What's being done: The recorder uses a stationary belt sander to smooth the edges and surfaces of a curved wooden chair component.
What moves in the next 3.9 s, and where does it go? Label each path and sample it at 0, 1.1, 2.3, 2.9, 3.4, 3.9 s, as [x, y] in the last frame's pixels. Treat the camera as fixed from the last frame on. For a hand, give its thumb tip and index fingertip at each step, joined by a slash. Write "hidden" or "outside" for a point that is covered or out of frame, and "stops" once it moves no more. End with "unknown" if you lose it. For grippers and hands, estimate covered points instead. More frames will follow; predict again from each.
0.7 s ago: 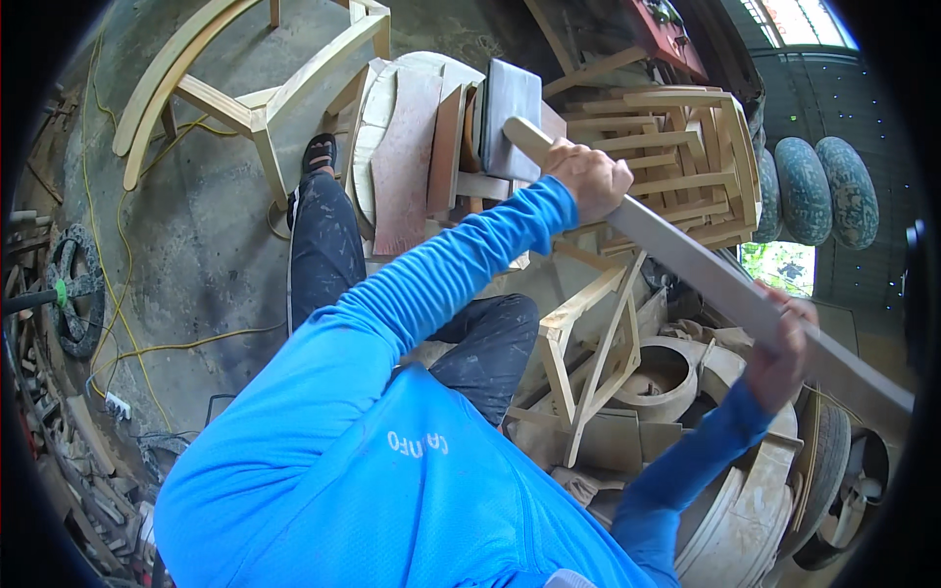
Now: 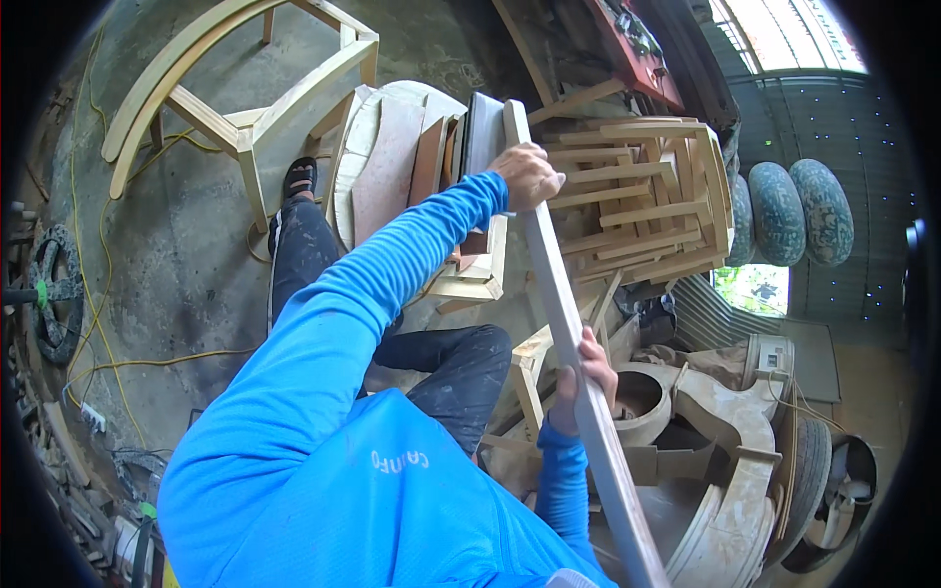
curved wooden chair rail: [565, 316] [694, 208] [542, 382] [526, 341] [519, 354] [529, 369]
left hand: [560, 180]/[546, 188] [600, 150]/[589, 180] [441, 217]/[380, 168] [496, 273]/[488, 199] [439, 197]/[470, 200] [432, 204]/[472, 205]
right hand: [567, 368]/[583, 367] [832, 186]/[814, 165] [627, 439]/[622, 433] [593, 415]/[582, 411] [585, 427]/[574, 420] [588, 436]/[585, 428]

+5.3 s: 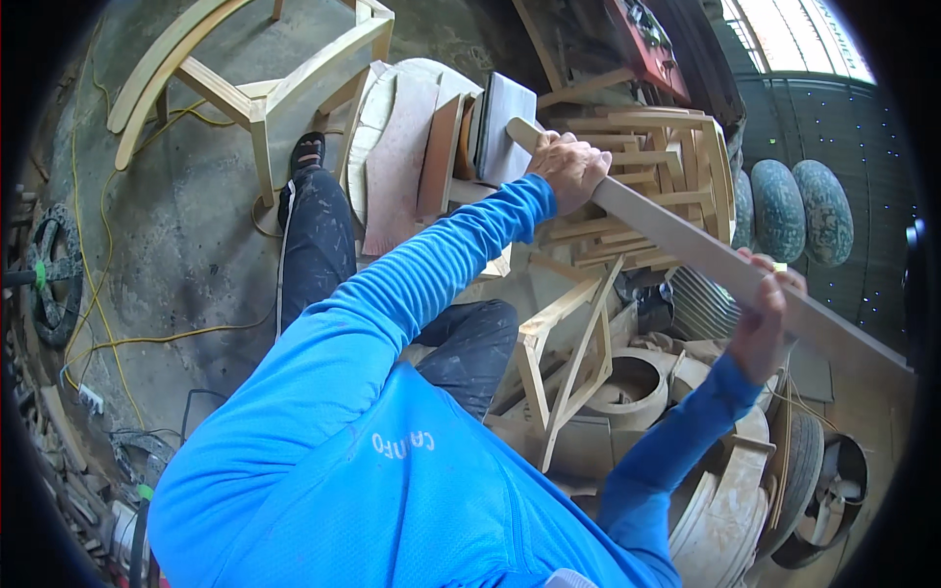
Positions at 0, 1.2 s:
curved wooden chair rail: [697, 251] [642, 335]
left hand: [610, 165]/[600, 175] [489, 306]/[508, 269]
right hand: [771, 288]/[776, 277] [756, 371]/[750, 367]

